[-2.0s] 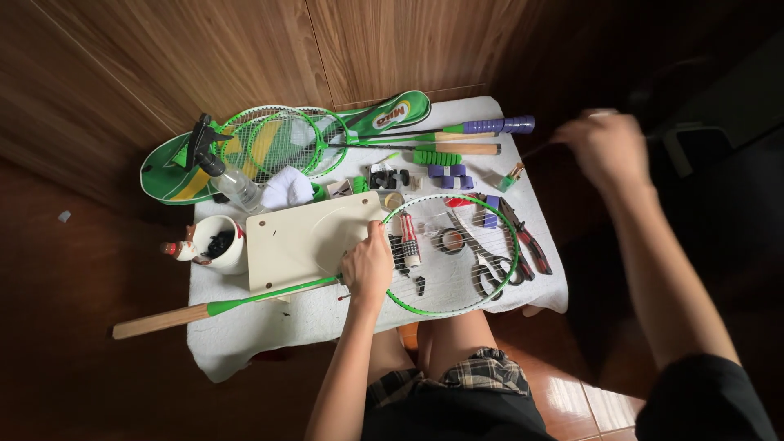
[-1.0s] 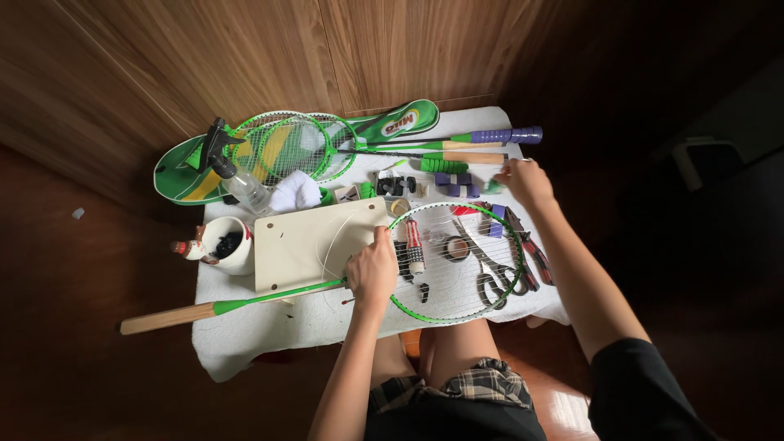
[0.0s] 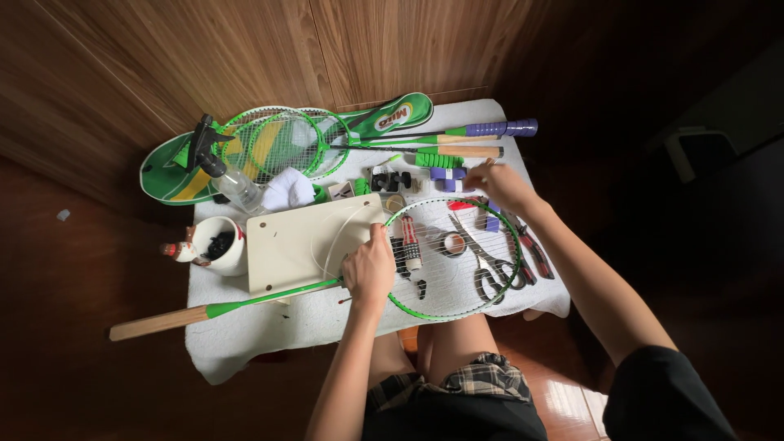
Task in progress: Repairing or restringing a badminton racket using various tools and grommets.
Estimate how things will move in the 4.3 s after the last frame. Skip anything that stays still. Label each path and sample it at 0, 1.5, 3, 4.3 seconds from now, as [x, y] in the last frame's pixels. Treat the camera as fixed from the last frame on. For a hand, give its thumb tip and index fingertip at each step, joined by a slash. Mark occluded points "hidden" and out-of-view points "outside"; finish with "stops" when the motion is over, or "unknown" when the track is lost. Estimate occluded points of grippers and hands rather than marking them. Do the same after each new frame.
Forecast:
white racket string: [466, 186] [576, 181] [466, 183] [466, 194]
right hand: [472, 185]/[469, 184] [660, 168]/[654, 169] [479, 184]/[471, 177] [474, 191]/[469, 188]

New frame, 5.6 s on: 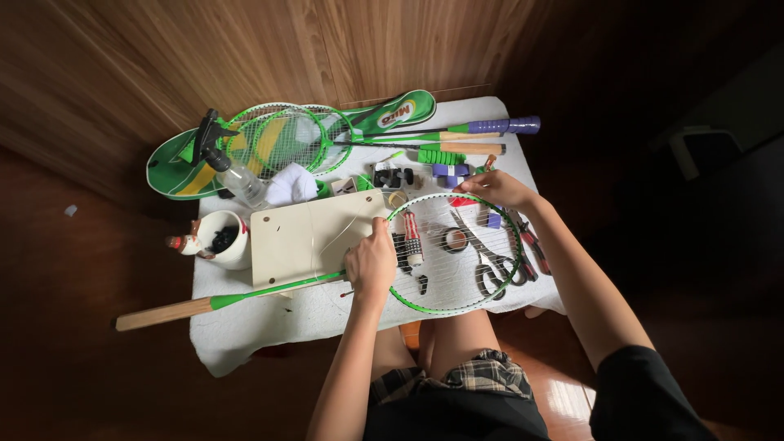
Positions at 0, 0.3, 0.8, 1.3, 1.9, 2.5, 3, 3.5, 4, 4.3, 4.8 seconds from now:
white racket string: [458, 190] [485, 189] [589, 200] [456, 189] [581, 187] [471, 179] [540, 171] [578, 184] [548, 198] [484, 182] [468, 187]
left hand: [386, 229]/[380, 225] [387, 229]/[382, 226] [388, 230]/[384, 226] [386, 229]/[381, 224] [385, 228]/[380, 224] [386, 227]/[381, 223] [386, 227]/[381, 224] [383, 226]/[379, 222] [378, 224]/[372, 218] [317, 251]/[312, 266] [312, 256]/[303, 287]
right hand: [462, 188]/[459, 189] [487, 185]/[486, 186] [711, 201]/[699, 196] [461, 187]/[459, 185] [674, 186]/[660, 186] [476, 177]/[471, 174] [574, 165]/[562, 165] [658, 177]/[648, 180] [594, 193]/[586, 194] [492, 185]/[487, 184] [471, 188]/[467, 187]

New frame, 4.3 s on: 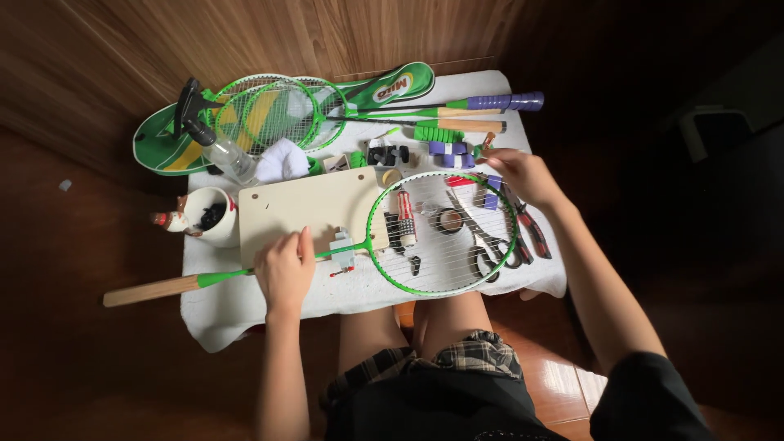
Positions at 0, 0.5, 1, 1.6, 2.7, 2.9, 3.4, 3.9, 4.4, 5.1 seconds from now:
white racket string: [481, 159] [466, 165] [566, 187] [444, 238] [448, 275] [449, 272] [446, 269] stops
left hand: [309, 230]/[305, 245] [305, 236]/[297, 266] [330, 256]/[321, 247] [305, 276]/[298, 264] [429, 290]/[420, 289] [427, 281]/[424, 290] [425, 276]/[427, 290] [430, 279]/[425, 276] [434, 268]/[430, 287] [422, 266]/[428, 282]
right hand: [488, 162]/[485, 161] [468, 166]/[464, 165] [561, 183]/[563, 170] [498, 267]/[522, 235] [474, 296]/[478, 271] [473, 298]/[473, 270] [473, 295]/[469, 270] [469, 293]/[471, 274] [472, 294]/[469, 276] [466, 290]/[463, 262]

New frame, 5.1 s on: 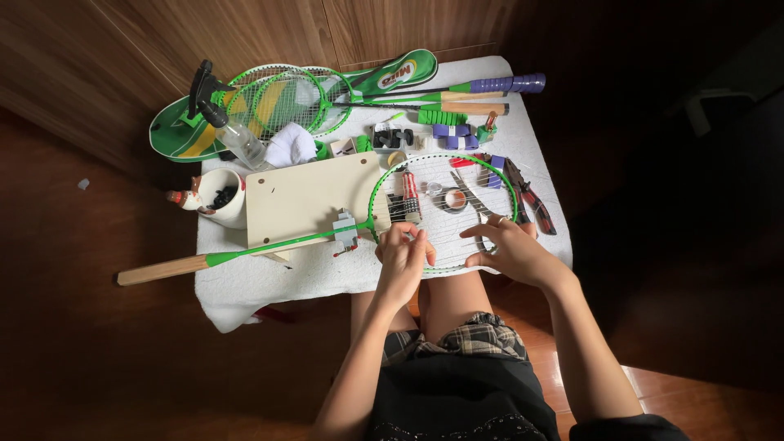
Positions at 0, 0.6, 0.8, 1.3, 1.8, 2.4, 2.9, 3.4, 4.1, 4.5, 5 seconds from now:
white racket string: [446, 238] [448, 232] [448, 231] [442, 229] [440, 228] [446, 223] [443, 229] [442, 221] [448, 219] [443, 222] [441, 219]
left hand: [423, 236]/[429, 253] [432, 238]/[430, 244] [439, 232]/[433, 248] [413, 215]/[425, 252] [433, 229]/[430, 242] [423, 225]/[427, 254] [417, 222]/[428, 252] [434, 228]/[428, 232] [409, 213]/[418, 247] [409, 212]/[422, 248] [427, 219]/[429, 231]
right hand: [467, 262]/[463, 235] [466, 214]/[466, 238] [466, 213]/[463, 237] [473, 205]/[460, 225] [450, 217]/[453, 236] [476, 203]/[472, 213] [458, 209]/[456, 225] [451, 204]/[456, 226] [492, 192]/[483, 196] [465, 218]/[461, 216] [451, 218]/[448, 211]

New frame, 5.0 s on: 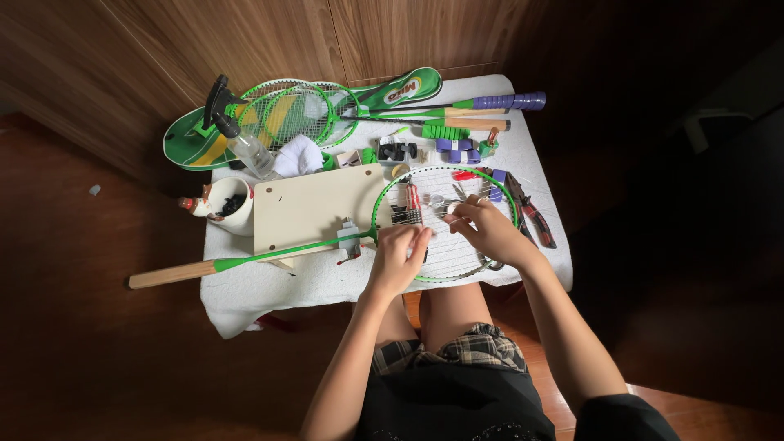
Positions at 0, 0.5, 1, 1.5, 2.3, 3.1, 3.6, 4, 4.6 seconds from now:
white racket string: [441, 228] [452, 223] [441, 228] [431, 220] [440, 219] [433, 220] [443, 219] [436, 218] [434, 213]
left hand: [427, 228]/[429, 239] [413, 224]/[418, 253] [404, 220]/[420, 251] [416, 224]/[418, 233] [384, 207]/[402, 247] [410, 210]/[414, 240] [384, 202]/[403, 246] [382, 203]/[406, 244] [413, 205]/[415, 228]
right hand: [451, 227]/[448, 221] [491, 204]/[488, 208] [464, 220]/[461, 223] [443, 214]/[442, 216] [477, 212]/[473, 212] [442, 215]/[444, 219] [490, 200]/[487, 210] [457, 209]/[457, 213] [450, 198]/[456, 207]

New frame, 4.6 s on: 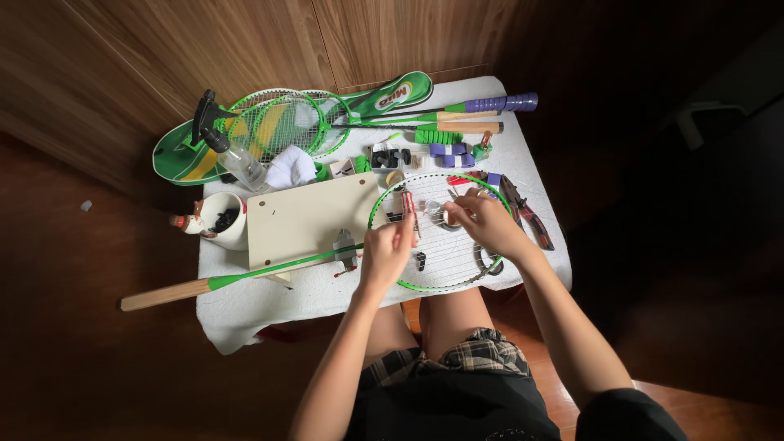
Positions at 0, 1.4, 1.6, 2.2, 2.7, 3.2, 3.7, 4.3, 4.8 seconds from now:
white racket string: [431, 224] [416, 214] [427, 219] [436, 218] [425, 219] [437, 218] [434, 218] [419, 218] [414, 217]
left hand: [410, 217]/[412, 239] [403, 214]/[405, 227] [399, 210]/[402, 245] [382, 207]/[392, 245] [392, 207]/[409, 227] [398, 207]/[406, 240] [382, 209]/[398, 238] [396, 209]/[408, 236] [389, 208]/[406, 238]
right hand: [447, 209]/[454, 217] [423, 210]/[428, 219] [450, 209]/[448, 209] [484, 199]/[481, 202] [439, 209]/[439, 213] [468, 200]/[465, 205] [470, 202]/[468, 204] [428, 214]/[432, 220] [426, 215]/[422, 215]

